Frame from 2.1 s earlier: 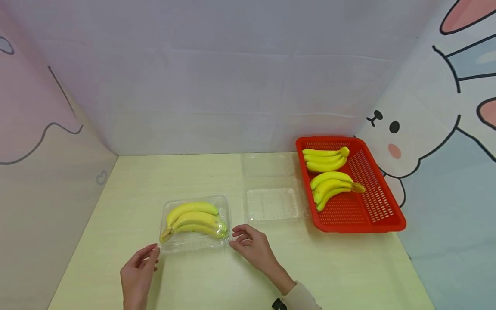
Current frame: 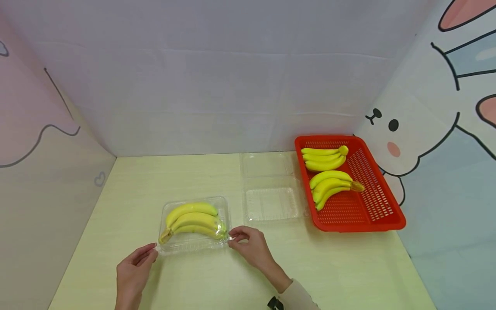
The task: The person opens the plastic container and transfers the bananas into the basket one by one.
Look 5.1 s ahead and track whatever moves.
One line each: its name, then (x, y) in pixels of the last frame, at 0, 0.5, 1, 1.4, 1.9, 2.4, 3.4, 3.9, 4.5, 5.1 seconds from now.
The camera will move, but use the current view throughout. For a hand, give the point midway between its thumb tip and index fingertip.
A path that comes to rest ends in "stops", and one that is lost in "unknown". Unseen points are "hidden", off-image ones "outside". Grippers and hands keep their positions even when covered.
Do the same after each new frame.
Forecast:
left hand: (154, 248) (154, 248) (156, 248) (156, 249) (159, 250) (158, 250) (155, 244) (152, 237) (150, 230) (152, 220)

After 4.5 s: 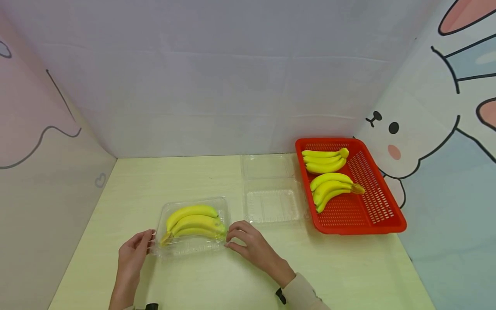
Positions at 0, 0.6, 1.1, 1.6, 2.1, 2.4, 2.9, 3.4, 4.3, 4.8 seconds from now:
left hand: (150, 231) (152, 221) (157, 214) (160, 213) stops
right hand: (225, 245) (225, 244) (225, 241) (224, 238) (223, 231) (223, 225) (223, 219) (222, 211) (221, 193) (221, 183)

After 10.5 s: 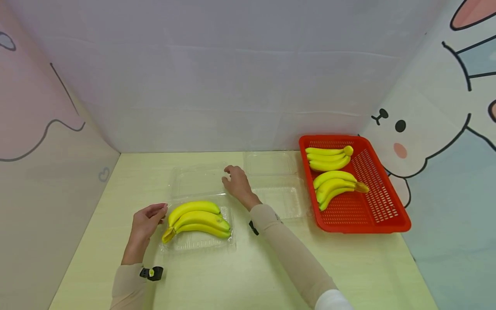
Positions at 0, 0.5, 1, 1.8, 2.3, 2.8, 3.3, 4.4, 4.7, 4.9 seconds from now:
right hand: (222, 174) (217, 178) (212, 182) (203, 191) (196, 197) (190, 203) (183, 209) (170, 227) (166, 231) (164, 234)

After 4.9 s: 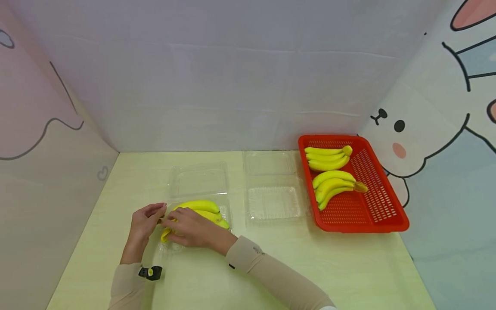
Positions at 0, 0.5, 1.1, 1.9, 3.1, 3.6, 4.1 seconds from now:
right hand: (164, 232) (160, 237) (160, 239) (160, 237) (165, 225) (172, 221) (177, 218)

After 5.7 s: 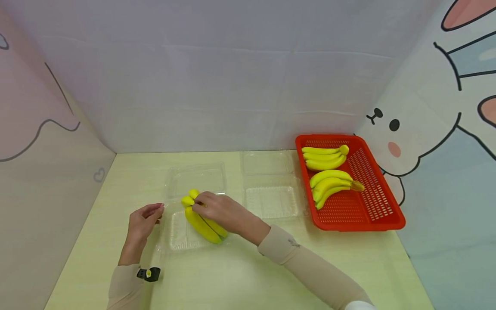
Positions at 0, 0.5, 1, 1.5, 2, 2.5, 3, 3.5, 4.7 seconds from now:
bunch of yellow bananas: (201, 217) (204, 215) (207, 212) (210, 208) (213, 206) (219, 205) (225, 206) (234, 205) (265, 200)
right hand: (198, 210) (205, 208) (213, 203) (220, 200) (227, 196) (237, 196) (249, 198) (262, 199) (299, 200)

